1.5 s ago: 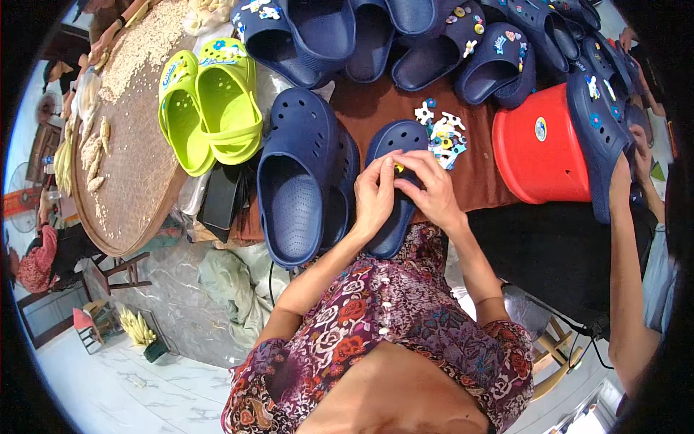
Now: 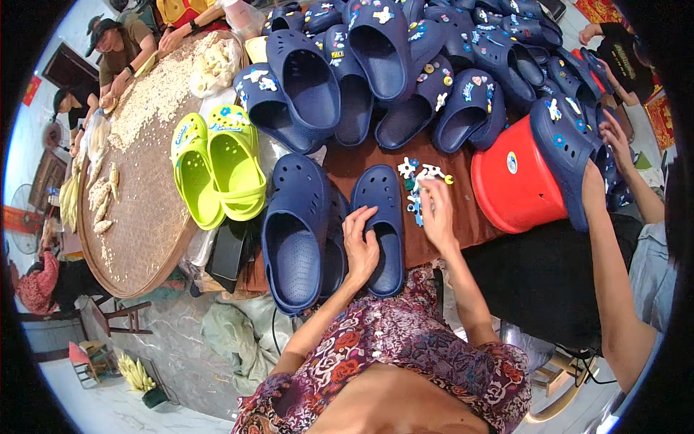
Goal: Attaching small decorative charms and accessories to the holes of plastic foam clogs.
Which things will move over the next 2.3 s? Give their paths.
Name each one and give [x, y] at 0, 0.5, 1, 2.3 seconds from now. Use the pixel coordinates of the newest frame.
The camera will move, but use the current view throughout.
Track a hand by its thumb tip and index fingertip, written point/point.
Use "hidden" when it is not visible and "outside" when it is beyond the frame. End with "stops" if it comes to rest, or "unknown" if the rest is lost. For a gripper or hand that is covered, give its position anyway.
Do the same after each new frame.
plain navy foam clog: [378, 226] [381, 209] [464, 114] [467, 64]
left hand: [367, 232]/[372, 210] [372, 220]/[376, 199] [312, 238]/[311, 219] [274, 221]/[277, 203]
right hand: [421, 194]/[419, 182] [403, 260]/[413, 239] [465, 177]/[473, 161] [417, 171]/[418, 157]

